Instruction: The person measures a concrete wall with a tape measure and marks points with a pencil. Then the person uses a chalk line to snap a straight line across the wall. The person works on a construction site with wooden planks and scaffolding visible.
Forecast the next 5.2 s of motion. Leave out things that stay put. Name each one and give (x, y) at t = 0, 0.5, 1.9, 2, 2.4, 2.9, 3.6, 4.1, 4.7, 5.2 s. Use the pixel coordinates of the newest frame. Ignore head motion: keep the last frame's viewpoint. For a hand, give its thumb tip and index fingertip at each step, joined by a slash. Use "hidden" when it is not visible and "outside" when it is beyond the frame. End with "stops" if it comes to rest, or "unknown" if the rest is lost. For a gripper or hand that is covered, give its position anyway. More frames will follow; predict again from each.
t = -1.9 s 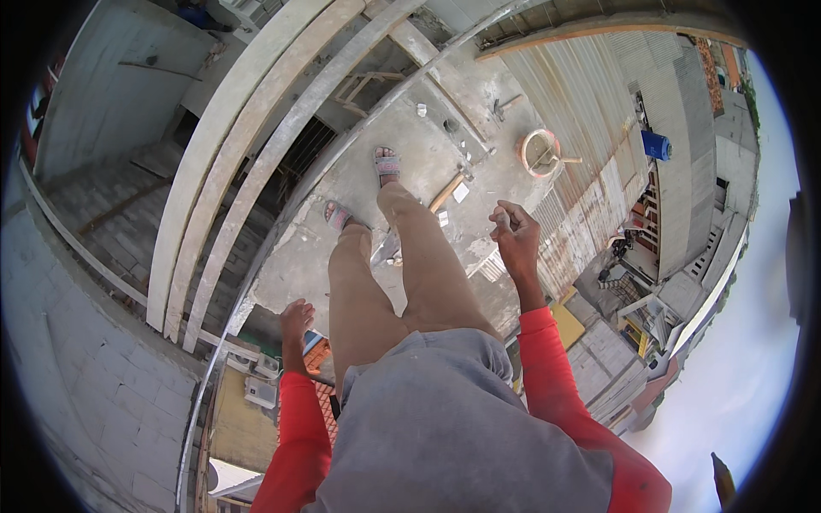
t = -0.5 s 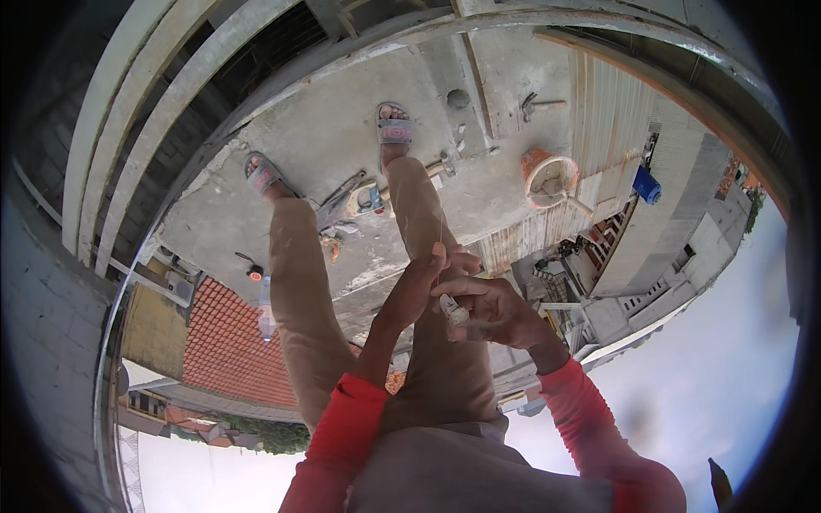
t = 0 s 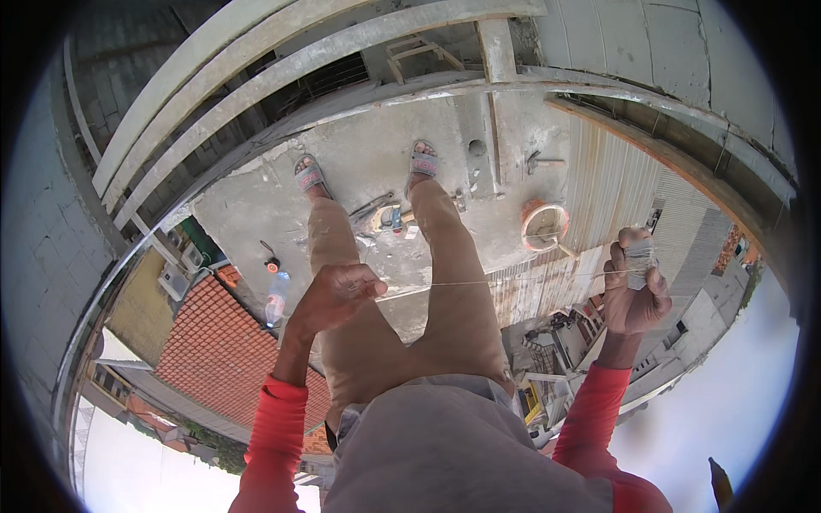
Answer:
small spool of white string: (639, 260) (606, 196) (178, 316) (170, 315) (152, 327) (121, 333) (103, 315) (80, 293) (91, 286) (99, 281)
left hand: (384, 289)/(378, 293) (278, 361)/(280, 361) (234, 375)/(253, 369) (225, 375)/(242, 368) (209, 382)/(215, 379) (188, 376)/(191, 374) (175, 357)/(176, 356) (143, 336)/(147, 340) (81, 305)/(82, 296) (141, 328)/(143, 323)
right hand: (654, 278)/(635, 231) (634, 162)/(606, 94) (188, 333)/(186, 315) (181, 335)/(180, 316) (158, 331)/(166, 327) (124, 338)/(133, 334) (103, 315)/(105, 313) (86, 293)/(89, 286) (96, 302)/(97, 303) (99, 293)/(106, 287)

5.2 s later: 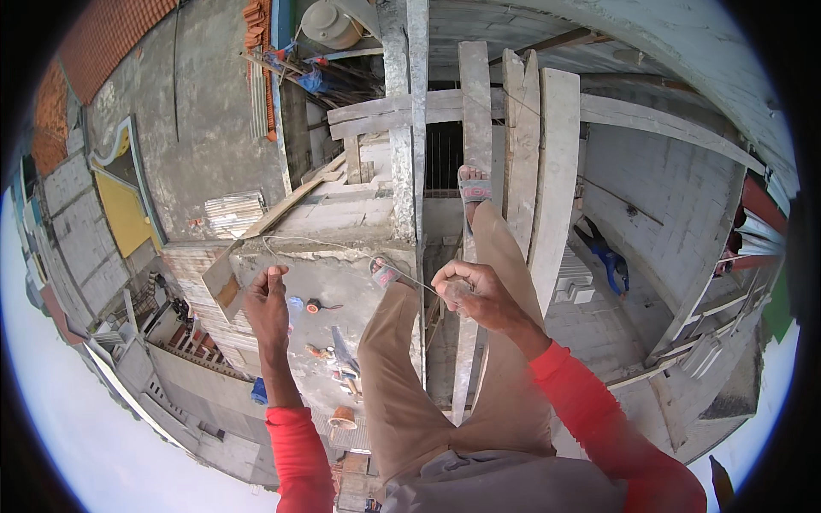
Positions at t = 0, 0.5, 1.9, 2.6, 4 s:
small spool of white string: (457, 291) (367, 196) (417, 108) (375, 142) (354, 142)
left hand: (277, 265)/(290, 271) (343, 196)/(355, 202) (316, 126)/(316, 135) (216, 283)/(223, 285) unknown
right hand: (438, 290)/(427, 284) (357, 205)/(364, 188) (415, 104)/(420, 104) (378, 117)/(381, 121) (352, 139)/(350, 138)

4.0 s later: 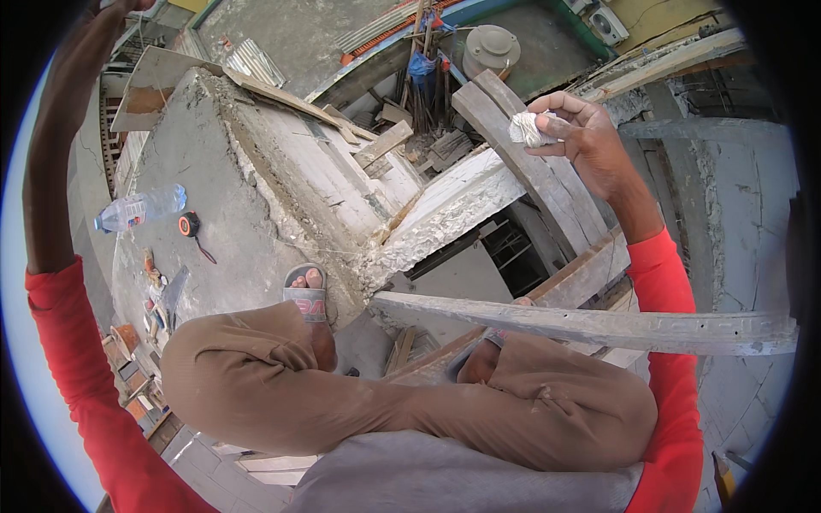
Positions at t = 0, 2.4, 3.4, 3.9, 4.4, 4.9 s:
small spool of white string: (532, 128) hidden (598, 161) (576, 164) (632, 117) (674, 139)

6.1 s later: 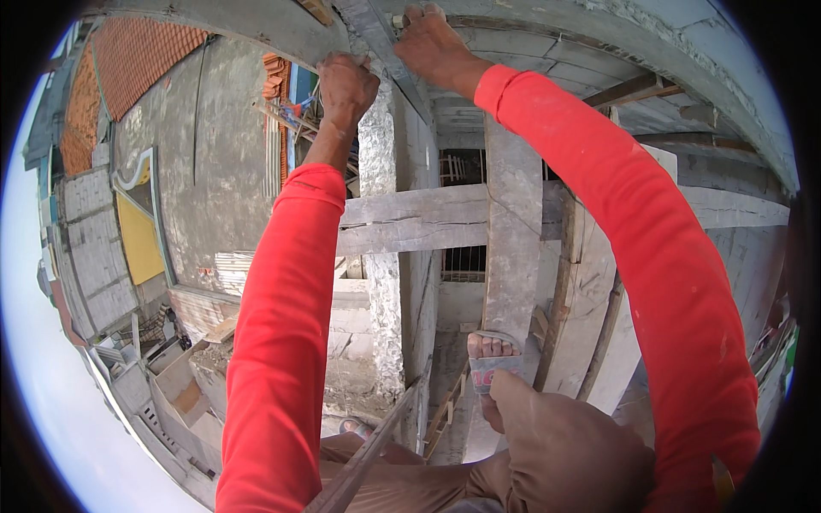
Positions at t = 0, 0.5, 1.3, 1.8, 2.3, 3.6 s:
small spool of white string: (413, 18) (462, 72) hidden hidden hidden (375, 193)
left hand: (367, 70)/(365, 68) (366, 88)/(371, 91) (343, 78)/(348, 85) (366, 59)/(370, 52) (376, 66)/(376, 60) (392, 90)/(378, 75)
right hand: (414, 47)/(414, 41) (467, 85)/(458, 68) (442, 33)/(446, 34) (532, 43)/(537, 40) (558, 70)/(564, 62) (404, 218)/(415, 217)

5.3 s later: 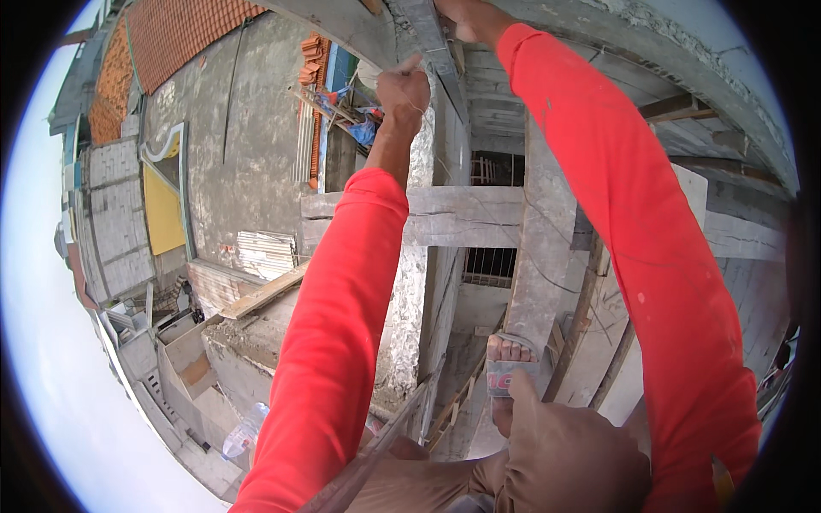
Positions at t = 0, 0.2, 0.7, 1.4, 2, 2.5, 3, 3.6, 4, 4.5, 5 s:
left hand: (416, 70)/(417, 61) (419, 79)/(423, 73) (390, 46)/(386, 54) (411, 43)/(412, 39) (427, 67)/(432, 63) (425, 79)/(425, 68) (450, 61)/(435, 48) (394, 18)/(403, 33) (390, 8)/(398, 22) outside/(392, 11) (390, 18)/(394, 35)
right hand: outside/(399, 9) (427, 5)/(427, 11) outside/(442, 7) outside (458, 9)/(466, 11) (481, 53)/(487, 49) (442, 131)/(443, 117) outside outside outside outside

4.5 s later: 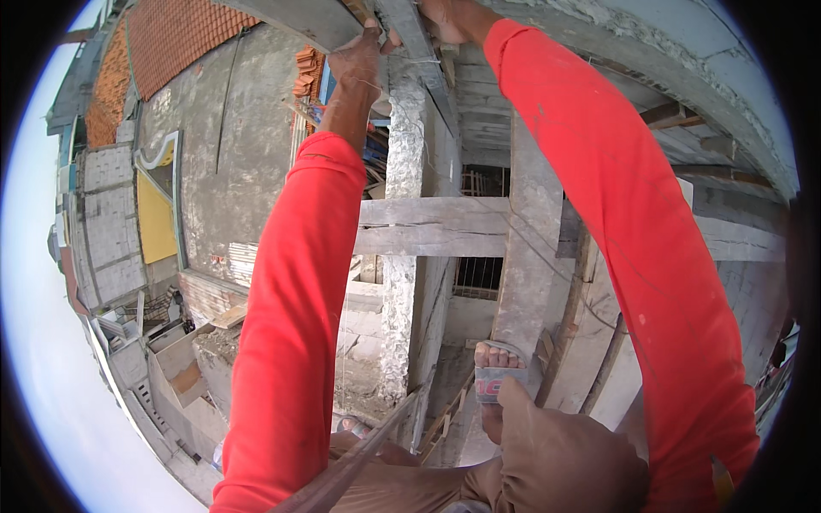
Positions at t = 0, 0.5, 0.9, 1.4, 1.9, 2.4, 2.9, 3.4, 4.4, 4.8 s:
small spool of white string: hidden hidden (458, 28) (431, 91) hidden hidden hidden hidden (432, 94) (436, 139)
left hand: (373, 18)/(383, 30) (382, 37)/(385, 53) (404, 85)/(400, 83) (407, 91)/(409, 87) (392, 85)/(395, 80) (398, 88)/(399, 84) (408, 91)/(406, 90) (411, 97)/(407, 98) (428, 117)/(426, 116) (423, 223)/(427, 218)
right hand: outside/(381, 11) outside/(388, 1) (455, 38)/(468, 27) (433, 99)/(444, 86) (422, 80)/(444, 43) (424, 68)/(424, 46) (426, 64)/(426, 43) (425, 65)/(425, 49) (421, 101)/(420, 107) (426, 150)/(426, 148)

